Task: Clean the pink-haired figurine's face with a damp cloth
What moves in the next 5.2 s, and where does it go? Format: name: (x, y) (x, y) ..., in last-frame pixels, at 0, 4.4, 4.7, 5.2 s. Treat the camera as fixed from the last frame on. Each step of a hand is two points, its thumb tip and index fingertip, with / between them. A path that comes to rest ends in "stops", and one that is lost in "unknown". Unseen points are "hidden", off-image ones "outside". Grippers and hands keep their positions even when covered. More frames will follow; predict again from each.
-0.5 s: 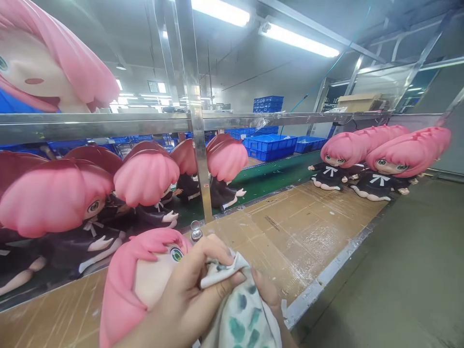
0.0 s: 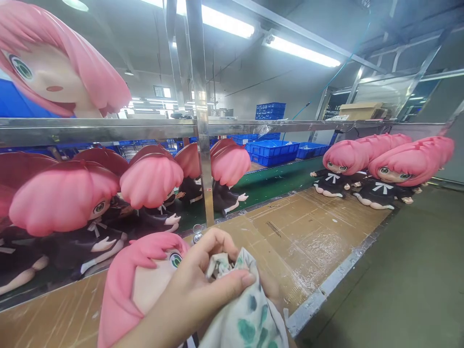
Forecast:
stained white cloth: (243, 309) (152, 296) (151, 291) (158, 290)
pink-haired figurine in black dress: (154, 288) (154, 288) (146, 311) (151, 308)
left hand: (250, 269)/(232, 264) outside (145, 335)/(140, 312) (153, 330)/(151, 310)
right hand: (242, 259)/(228, 277) (160, 289)/(159, 290) (152, 292)/(158, 290) (167, 312)/(157, 289)

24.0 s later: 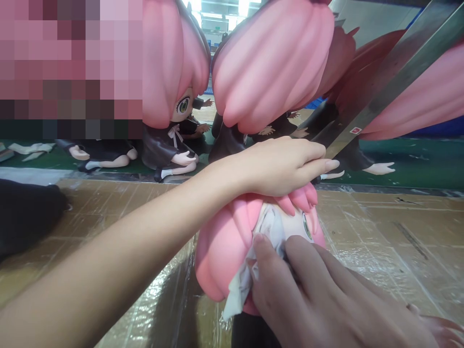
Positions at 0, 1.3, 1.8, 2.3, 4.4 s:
pink-haired figurine in black dress: (268, 261) (292, 304) (268, 313) (262, 305) (277, 304)
left hand: (340, 168)/(315, 181) (277, 297)/(278, 253) (236, 336)/(208, 336) (262, 319)/(212, 245) (282, 305)/(253, 225)

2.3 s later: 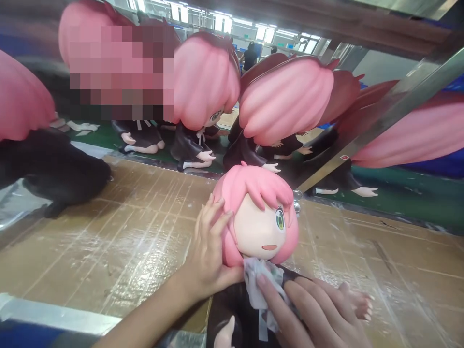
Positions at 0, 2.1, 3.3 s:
stained white cloth: hidden (375, 256) (429, 295)
pink-haired figurine in black dress: (255, 251) (264, 253) (273, 276)
left hand: (253, 264)/(230, 212) (267, 260)/(257, 205) unknown

